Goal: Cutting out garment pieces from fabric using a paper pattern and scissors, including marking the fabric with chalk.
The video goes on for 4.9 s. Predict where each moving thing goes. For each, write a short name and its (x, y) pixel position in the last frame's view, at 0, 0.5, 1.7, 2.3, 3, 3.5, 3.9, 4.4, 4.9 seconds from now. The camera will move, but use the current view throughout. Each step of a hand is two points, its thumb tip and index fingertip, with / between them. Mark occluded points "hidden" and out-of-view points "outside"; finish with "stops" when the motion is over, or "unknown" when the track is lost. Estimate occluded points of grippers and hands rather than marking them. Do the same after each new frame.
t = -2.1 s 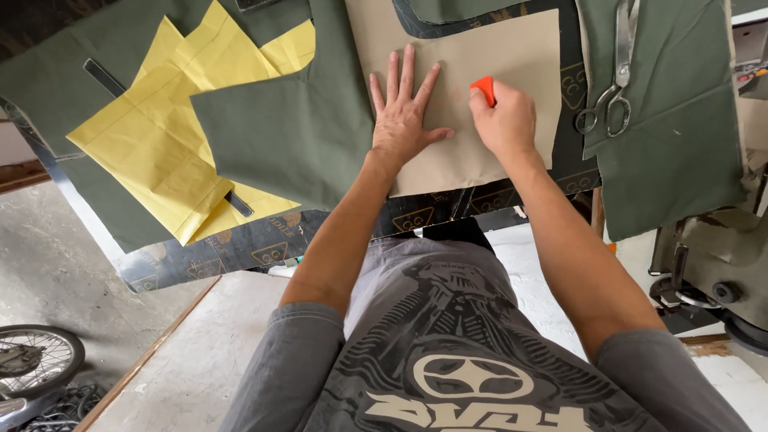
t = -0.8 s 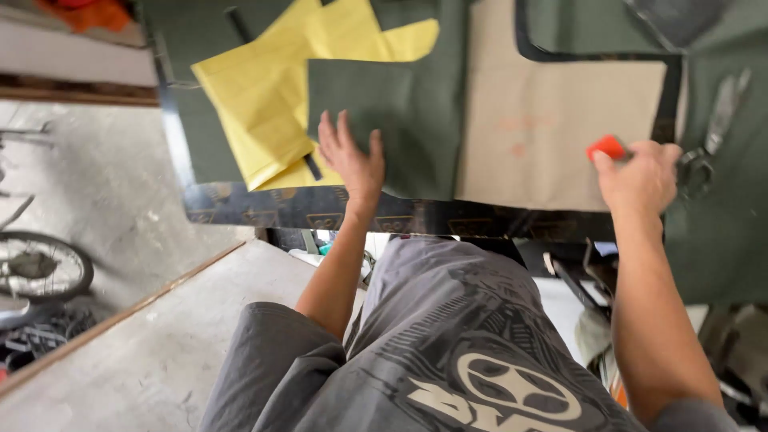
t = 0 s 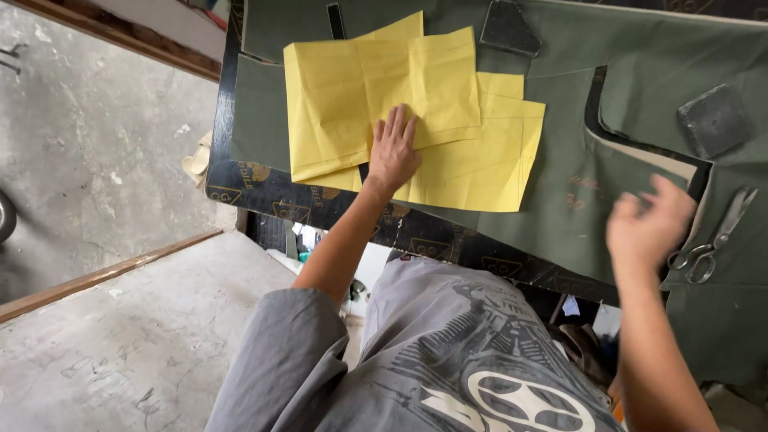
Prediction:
yellow paper pattern, straight-edged: (378, 96) (210, 87) (421, 138) (416, 134) (471, 147) (480, 152) (585, 91) (481, 166) (450, 149)
yellow paper pattern with pointed curve: (468, 162) (468, 162) (468, 162) (410, 60) (467, 124) (476, 131) (569, 91) (474, 157) (447, 150)
long black strip ruler: (337, 24) (352, 79) (661, 127) (634, 167) stops
left hand: (412, 150)/(415, 115) (209, 138)/(193, 126) (482, 190)/(478, 178) (326, 122)/(306, 105) (516, 176)/(514, 141) (448, 125)/(411, 107) (456, 124)/(456, 100) (424, 177)/(413, 181) (435, 177)/(442, 197)
right hand: (636, 200)/(656, 178) (363, 165)/(373, 127) (570, 182)/(597, 161) (508, 157)/(555, 131) (508, 198)/(499, 194) (521, 150)/(522, 153) (658, 100)/(651, 101) (508, 208)/(519, 217) (471, 196)/(473, 186)

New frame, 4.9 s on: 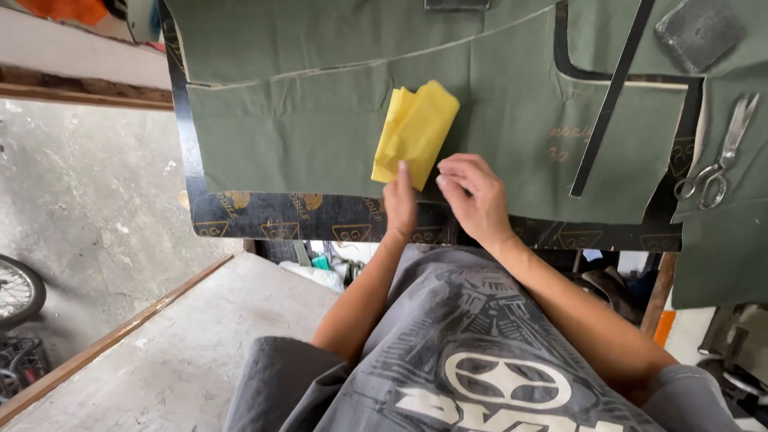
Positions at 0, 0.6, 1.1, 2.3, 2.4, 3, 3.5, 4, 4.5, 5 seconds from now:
green cut trouser panel: (366, 130) (366, 130) (366, 130) (407, 122) (410, 119) (386, 130) (395, 142) (387, 141) (407, 143) (440, 134)
beige cut trouser panel: hidden hidden hidden hidden hidden hidden (598, 126) (584, 136) (504, 143) (395, 151)
yellow paper pattern, straight-edged: (414, 132) (490, 179) (577, 292) hidden hidden hidden hidden hidden hidden hidden
yellow paper pattern with pointed curve: (414, 132) (492, 180) (573, 290) hidden hidden hidden hidden hidden hidden hidden
long black strip ruler: (613, 94) (613, 94) (613, 94) (604, 83) (601, 77) (767, 106) (761, 131) stops
left hand: (406, 164)/(420, 181) (501, 218)/(513, 191) (593, 264)/(572, 245) (330, 175)/(303, 161) (329, 176)/(298, 161) (376, 164)/(379, 147) (607, 166)/(595, 163) (580, 158)/(572, 157) (585, 192)/(587, 215) (242, 163)/(261, 168)
right hand: (440, 178)/(439, 168) (513, 204)/(515, 199) (620, 293)/(618, 291) (566, 167)/(593, 153) (567, 166)/(587, 155) (735, 182)/outside (621, 177)/(623, 170) (631, 176)/(642, 167) (590, 168)/(600, 180) (666, 130)/(669, 106)

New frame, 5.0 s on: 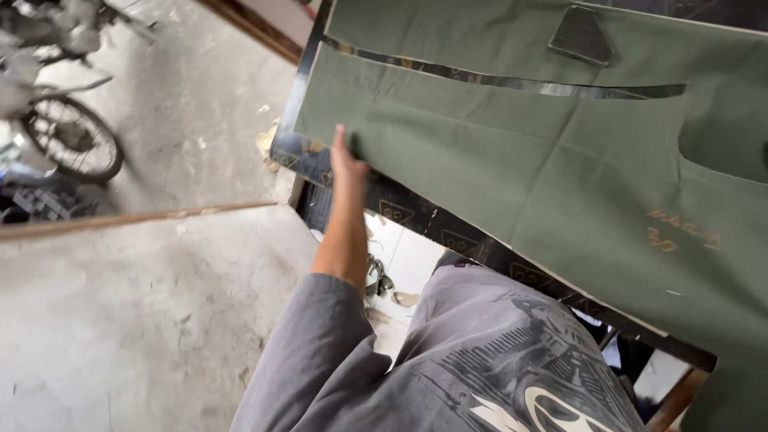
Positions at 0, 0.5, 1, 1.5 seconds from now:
green cut trouser panel: (516, 168) (483, 151) (550, 194) (601, 222)
beige cut trouser panel: (474, 155) (347, 105) stops
left hand: (341, 115)/(350, 130) (412, 102)/(397, 78) (550, 227)/(563, 195) (576, 205)/(566, 184)
right hand: (747, 246)/(760, 226) (635, 268)/(651, 268) (640, 262)/(637, 273) (636, 265)/(631, 261)

